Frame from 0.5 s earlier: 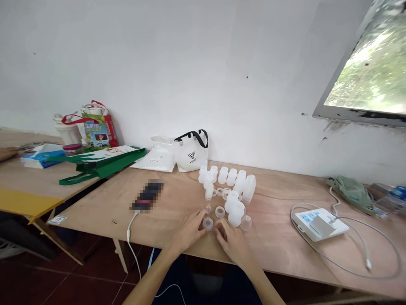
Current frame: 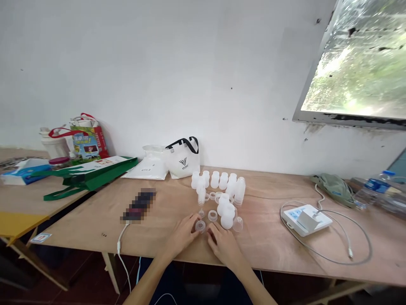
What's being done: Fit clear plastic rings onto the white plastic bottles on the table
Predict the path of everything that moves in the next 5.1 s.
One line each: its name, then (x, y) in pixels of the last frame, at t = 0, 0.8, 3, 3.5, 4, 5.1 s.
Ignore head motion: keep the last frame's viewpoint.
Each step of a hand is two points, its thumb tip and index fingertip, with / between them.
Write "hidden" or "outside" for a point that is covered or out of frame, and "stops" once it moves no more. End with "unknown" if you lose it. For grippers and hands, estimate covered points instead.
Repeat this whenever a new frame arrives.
white plastic bottle: (228, 217) (228, 216) hidden (220, 233) (220, 236) (245, 235)
clear plastic ring with teat: (200, 226) (195, 211) (207, 225) (205, 228) (206, 232) (236, 223)
left hand: (201, 230)/(202, 227) (196, 214)/(195, 208) (209, 228)/(209, 216) (211, 239)/(209, 209) (209, 239)/(208, 213) (208, 224)/(206, 208)
right hand: (210, 234)/(208, 237) (231, 216)/(234, 205) unknown

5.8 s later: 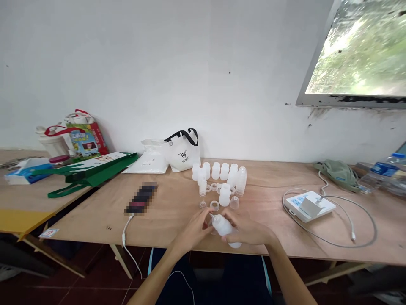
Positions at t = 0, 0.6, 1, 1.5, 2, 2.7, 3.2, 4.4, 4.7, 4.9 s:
white plastic bottle: (228, 232) (230, 214) (221, 216) (226, 229) (207, 212) (177, 195) (185, 183) stops
clear plastic ring with teat: (217, 221) (218, 209) (211, 209) (211, 216) (195, 200) (177, 187) (185, 176) stops
clear dome bottle cap: (226, 211) (204, 204) (202, 206) (205, 211) (191, 196) (176, 184) (184, 173) stops
left hand: (217, 228)/(218, 214) (202, 203)/(202, 196) (206, 205)/(206, 201) (210, 215)/(211, 206) (198, 202)/(191, 190) (182, 196)/(173, 179) (191, 186)/(177, 168) (200, 213)/(207, 206) (203, 209)/(204, 206) (201, 201)/(203, 200)
right hand: (226, 240)/(220, 225) (223, 221)/(222, 208) (219, 220)/(212, 207) (214, 229)/(214, 220) (212, 220)/(212, 201) (221, 217)/(216, 211) (227, 217)/(222, 213) (216, 217)/(213, 209) (216, 215)/(215, 210) (214, 212)/(214, 213)

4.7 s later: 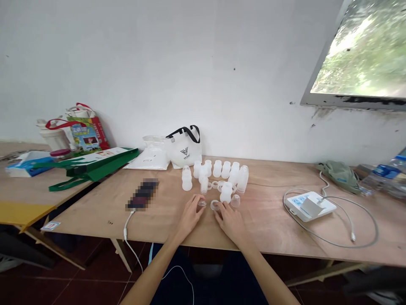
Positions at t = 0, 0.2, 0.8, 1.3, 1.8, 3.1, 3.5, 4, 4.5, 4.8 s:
clear silicone teat: (202, 202) (202, 200) (203, 202) (205, 206) (207, 208) (212, 213) (215, 207) (212, 211) (212, 212) (212, 208)
left hand: (204, 206)/(206, 203) (203, 198)/(205, 197) (207, 203)/(206, 205) (207, 207)/(205, 202) (210, 208)/(209, 208) (213, 207)/(208, 215) (212, 205)/(211, 212) (211, 207)/(207, 213) (212, 207)/(208, 212) (211, 205)/(211, 210)
right hand: (217, 212)/(216, 207) (215, 209)/(215, 210) (215, 203)/(215, 204) (211, 208)/(207, 207) (209, 209)/(206, 206) (212, 208)/(210, 210) (215, 203)/(215, 203) (212, 206)/(213, 209) stops

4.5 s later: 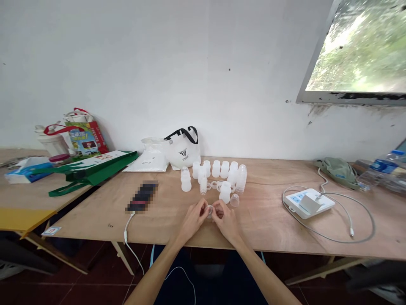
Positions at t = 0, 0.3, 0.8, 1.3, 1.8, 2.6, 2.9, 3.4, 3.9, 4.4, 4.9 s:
clear plastic ring: (210, 211) (210, 209) (213, 207) (210, 209) (204, 216) (203, 217) (209, 207) (209, 207) (207, 204) (204, 195) (208, 201)
clear silicone teat: (210, 212) (210, 209) (213, 207) (210, 210) (204, 216) (203, 217) (209, 207) (209, 209) (207, 204) (202, 194) (204, 200)
white plastic bottle: (225, 192) (225, 192) (225, 192) (225, 192) (225, 192) (225, 192) (225, 192) (225, 192) (225, 192) (225, 195) (222, 209)
left hand: (210, 208)/(207, 213) (210, 205)/(210, 210) (211, 206)/(213, 204) (211, 206)/(212, 207) (156, 189)/(139, 185) (159, 188)/(146, 181) (198, 196)/(196, 188) (208, 204)/(211, 208) (207, 200)/(210, 201) (201, 195)/(202, 185) (214, 209)/(210, 198)
right hand: (211, 208)/(212, 211) (211, 207)/(214, 211) (215, 207)/(214, 209) (210, 210)/(208, 205) (206, 215)/(201, 213) (205, 216)/(200, 215) (211, 207)/(208, 203) (211, 208)/(211, 208) (214, 205)/(213, 201) (226, 198)/(227, 193) (216, 212)/(218, 203)

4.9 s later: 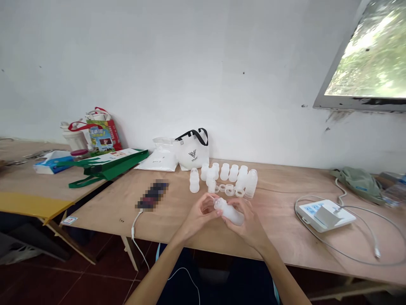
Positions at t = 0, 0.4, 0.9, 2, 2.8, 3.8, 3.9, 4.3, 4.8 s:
clear plastic ring: (218, 204) (217, 207) (218, 212) (218, 213) (216, 209) stops
clear silicone teat: (214, 202) (212, 206) (212, 209) (213, 210) (210, 208) (207, 210) (206, 206) (207, 204) (207, 208)
white plastic bottle: (232, 213) (232, 217) hidden (234, 224) (238, 221) (235, 219) stops
left hand: (224, 212)/(220, 201) (222, 216)/(217, 204) (223, 225)/(222, 208) (222, 217)/(221, 210) (219, 210)/(216, 206) (215, 222)/(218, 203) (215, 225)/(218, 199) (218, 221)/(217, 199) (217, 217)/(217, 203)

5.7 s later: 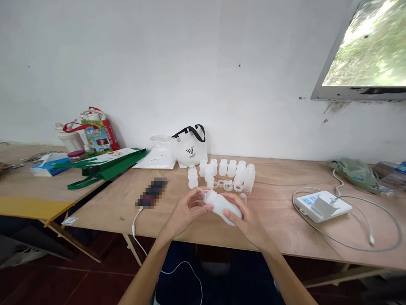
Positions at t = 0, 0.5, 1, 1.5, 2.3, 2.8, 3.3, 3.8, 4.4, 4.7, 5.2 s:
clear plastic ring: (210, 198) (203, 192) (214, 209) (218, 206) (208, 190) (187, 183) stops
clear silicone teat: (204, 193) (204, 187) (221, 207) (225, 206) (213, 187) (187, 178) stops
white plastic bottle: (226, 210) (200, 203) (207, 211) (209, 209) (200, 196) (188, 192) stops
clear dome bottle cap: (242, 198) (242, 200) (237, 197) (225, 206) (212, 188) (187, 179) stops
left hand: (213, 206)/(211, 192) (206, 196)/(203, 187) (216, 214)/(214, 201) (218, 213)/(217, 203) (210, 199)/(205, 188) (192, 189)/(188, 182) (192, 187)/(185, 179) (214, 211)/(218, 209) (216, 212)/(221, 208) (217, 215)/(220, 208) (217, 214)/(219, 204)
right hand: (223, 211)/(219, 197) (241, 198)/(240, 191) (238, 197)/(236, 192) (227, 214)/(224, 204) (232, 203)/(228, 189) (226, 209)/(223, 208) (226, 208)/(223, 204) (225, 212)/(219, 207) (225, 211)/(220, 206) (225, 211)/(219, 205) (221, 213)/(219, 205)

